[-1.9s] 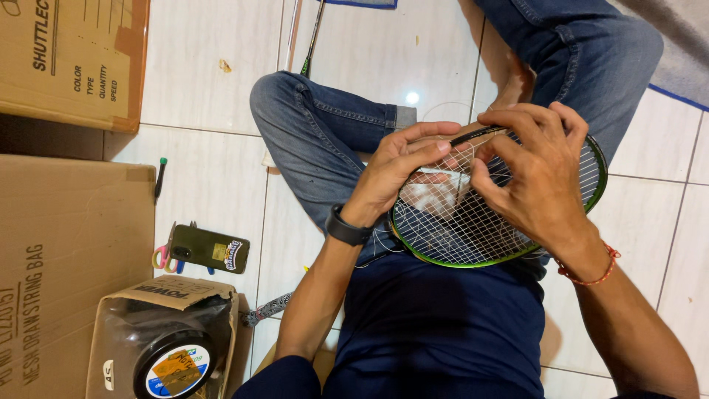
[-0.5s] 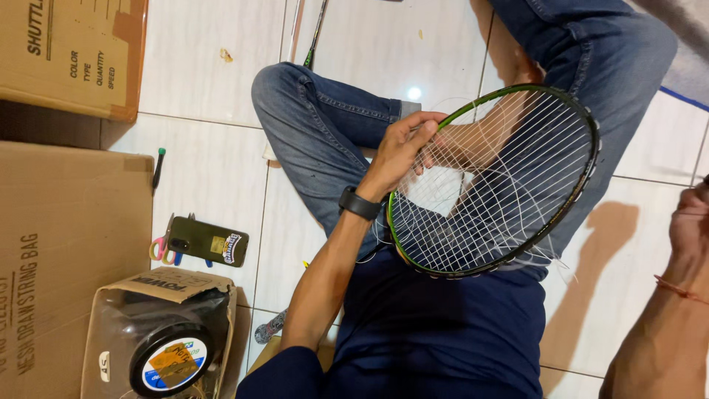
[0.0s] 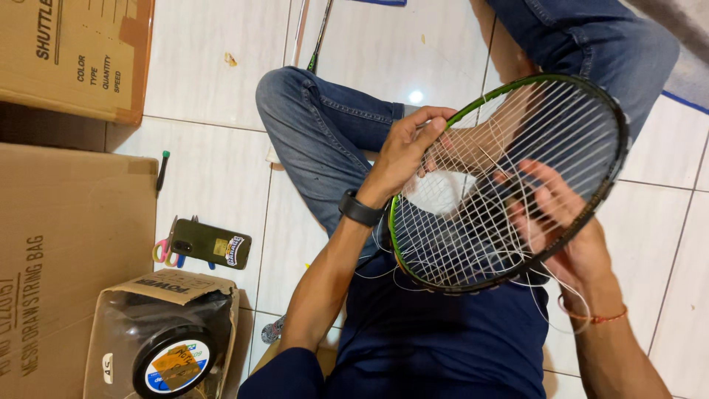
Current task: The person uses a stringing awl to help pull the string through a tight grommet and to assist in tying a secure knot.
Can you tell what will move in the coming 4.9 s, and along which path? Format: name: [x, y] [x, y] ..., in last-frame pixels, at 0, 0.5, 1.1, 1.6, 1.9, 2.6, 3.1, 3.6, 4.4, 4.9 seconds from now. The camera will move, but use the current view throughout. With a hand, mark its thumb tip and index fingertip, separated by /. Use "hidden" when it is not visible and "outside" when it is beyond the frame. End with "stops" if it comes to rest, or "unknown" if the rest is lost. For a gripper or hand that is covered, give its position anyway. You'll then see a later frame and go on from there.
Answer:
green and black badminton racket: [507, 183] [531, 188] [544, 199] [550, 202] [551, 203] [552, 205] stops
black-handled stringing awl: [530, 204] [507, 200] [498, 213] [498, 216] [498, 216] [499, 218] stops
white racket string: [532, 260] [544, 221] [538, 210] [544, 211] [546, 211] [549, 212] stops
left hand: [445, 125]/[460, 122] [440, 124]/[453, 115] [444, 132]/[460, 121] [447, 133]/[464, 118] [448, 134]/[466, 119] [450, 136]/[467, 120] [452, 139]/[467, 122] [463, 143]/[465, 127] stops
right hand: [543, 200]/[529, 175] [518, 216]/[503, 175] [495, 191]/[479, 153] stops

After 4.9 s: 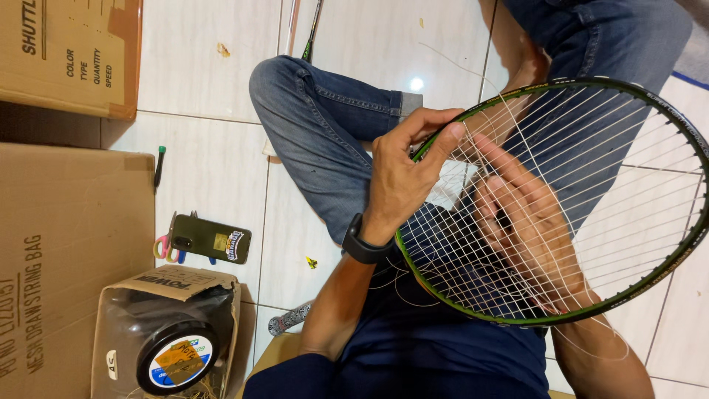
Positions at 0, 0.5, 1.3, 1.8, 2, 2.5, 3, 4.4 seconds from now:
green and black badminton racket: [554, 202] [560, 209] [557, 202] [548, 192] [547, 194] [569, 189] [454, 84] [482, 145]
black-handled stringing awl: [500, 216] [501, 224] [509, 210] [516, 198] [514, 199] [523, 196] [628, 123] [567, 207]
white racket string: [552, 208] [552, 211] [555, 208] [556, 205] [556, 206] [572, 197] [579, 54] [471, 161]
left hand: [460, 136]/[461, 124] [464, 141]/[465, 130] [458, 140]/[457, 124] [451, 141]/[447, 123] [451, 140]/[446, 123] [460, 152]/[458, 130] [438, 147]/[426, 131] [471, 162]/[477, 145]
right hand: [491, 186]/[475, 140] [494, 195]/[478, 147] [495, 189]/[470, 143] [492, 179]/[460, 143] [492, 172]/[463, 140] [500, 175]/[474, 159] [624, 113]/[623, 76] [554, 217]/[519, 181]

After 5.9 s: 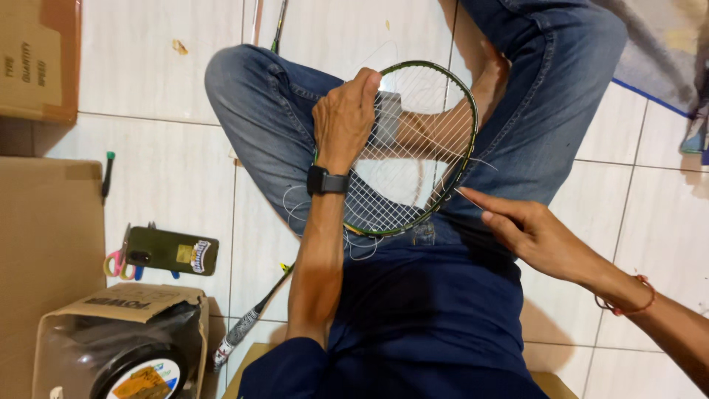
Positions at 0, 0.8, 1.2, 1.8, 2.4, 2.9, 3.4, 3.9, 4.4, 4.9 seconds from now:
green and black badminton racket: [399, 149] [397, 146] [407, 139] [424, 173] [416, 178] [403, 174] stops
black-handled stringing awl: [498, 216] [487, 212] [497, 231] [514, 263] [494, 248] hidden hidden hidden hidden hidden
left hand: [379, 81]/[375, 89] [379, 86]/[371, 90] [374, 82]/[371, 91] [434, 93]/[410, 106] [429, 115]/[409, 123] [414, 115]/[393, 129] [422, 114]/[402, 124] [420, 114]/[400, 123] [419, 114]/[400, 124] [418, 112]/[399, 117]
right hand: [487, 220]/[461, 193] [485, 218]/[460, 193] [498, 231]/[469, 198] [509, 269]/[485, 237] [498, 254]/[473, 232] [489, 257]/[465, 220] [502, 262]/[474, 224] [504, 264]/[473, 223] [502, 261]/[472, 220] [500, 255]/[470, 218]

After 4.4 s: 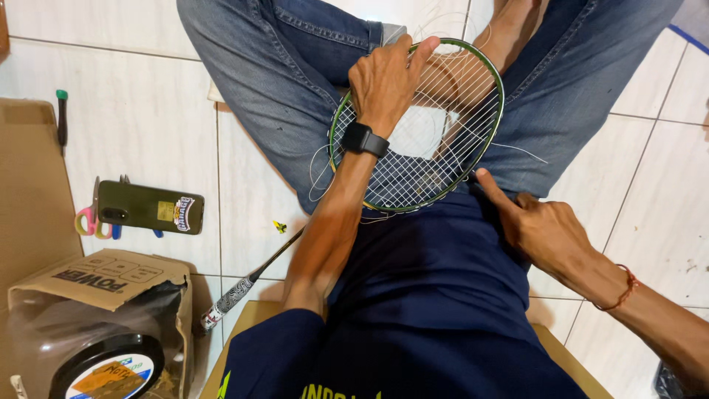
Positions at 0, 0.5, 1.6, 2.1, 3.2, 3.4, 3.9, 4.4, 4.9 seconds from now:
green and black badminton racket: [417, 124] [417, 124] [430, 121] [434, 110] [435, 117] [454, 108] [460, 109] [484, 104] [463, 103]
black-handled stringing awl: hidden hidden [502, 205] [509, 198] [502, 195] [523, 188] [522, 186] [553, 147] [568, 156]
white racket string: [495, 144] [495, 144] [495, 144] [495, 144] [496, 135] [498, 121] [495, 121] [500, 114] [498, 112]
left hand: [436, 52]/[409, 66] [435, 49]/[408, 56] [432, 35]/[417, 32] [478, 166]/[482, 166] [418, 30]/[398, 60] [435, 35]/[419, 47] [433, 36]/[430, 38] [494, 57]/[468, 46] [468, 37]/outside
right hand: [513, 225]/[485, 181] [512, 218]/[483, 178] [513, 216]/[494, 180] [513, 212]/[490, 195] [511, 202]/[488, 200] [515, 192]/[496, 184] [518, 194]/[503, 185] [523, 138]/[502, 124] [534, 147]/[516, 145]

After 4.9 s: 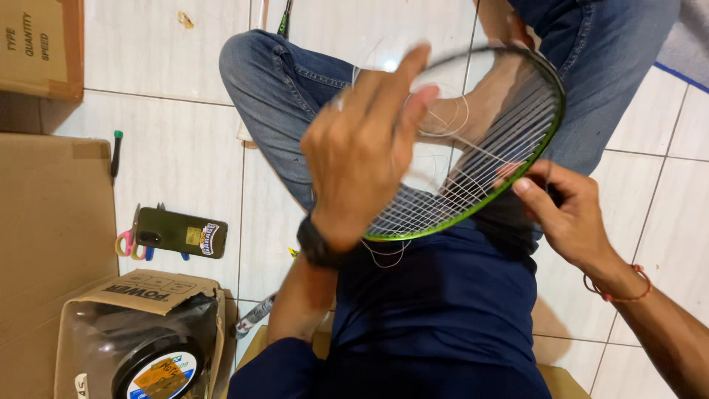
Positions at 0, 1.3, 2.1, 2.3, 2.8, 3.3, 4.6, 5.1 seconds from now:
green and black badminton racket: [454, 146] [426, 173] [533, 169] [529, 173] [531, 180] [517, 179] [522, 185] [522, 187]
white racket string: [487, 153] [550, 155] [621, 37] [563, 140] [577, 148] [539, 145] [503, 161] [503, 150]
left hand: [437, 101]/[426, 57] [478, 158]/[487, 167] [491, 109]/[505, 94] [501, 118]/[511, 106] [492, 124]/[504, 111] [486, 125]/[500, 111] [480, 142]/[483, 124] [479, 132]/[482, 131]
right hand: [519, 185]/[505, 183] [503, 148]/[488, 114] [581, 56]/[549, 72] [555, 95]/[532, 81] [557, 108]/[552, 91] [534, 145]/[543, 157] [507, 156]/[518, 168] [478, 160]/[515, 133]

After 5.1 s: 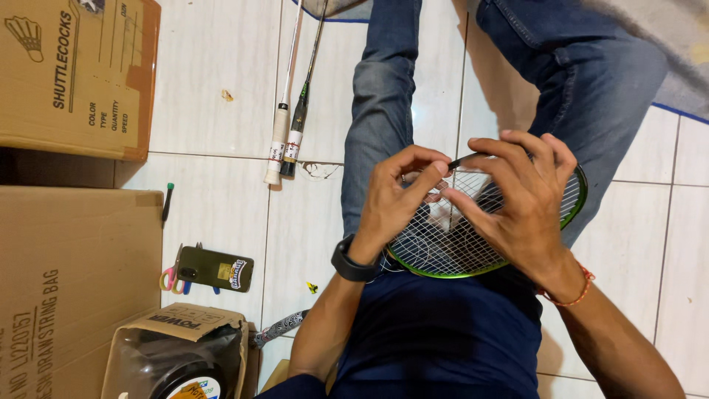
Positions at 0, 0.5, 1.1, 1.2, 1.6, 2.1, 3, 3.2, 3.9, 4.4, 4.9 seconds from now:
green and black badminton racket: [483, 213] [415, 186] [180, 187] [90, 194] [391, 184] [393, 156] [352, 147] [285, 158] [342, 136] [414, 133] [415, 132]
white racket string: [454, 183] [495, 95] [513, 117] [473, 120] [562, 203] [516, 158] [499, 162] [521, 128] [521, 170] [588, 193] [577, 176]
left hand: [443, 170]/[448, 169] [400, 127]/[408, 98] [380, 169]/[403, 172] [326, 171]/[349, 166] [485, 198]/[512, 134] [473, 179]/[496, 121] [470, 179]/[505, 117] [434, 179]/[475, 114] [463, 159]/[503, 165] [533, 196]/[541, 222] [535, 177]/[558, 214]
right hand: [443, 192]/[470, 169] [557, 90]/[562, 95] [645, 99]/[627, 118] [661, 117]/[653, 125] [528, 191]/[536, 195] [523, 170]/[517, 166] [513, 168]/[529, 177] [601, 101]/[593, 107] [571, 146]/[608, 194] [681, 205]/[644, 193] [612, 195]/[611, 181]

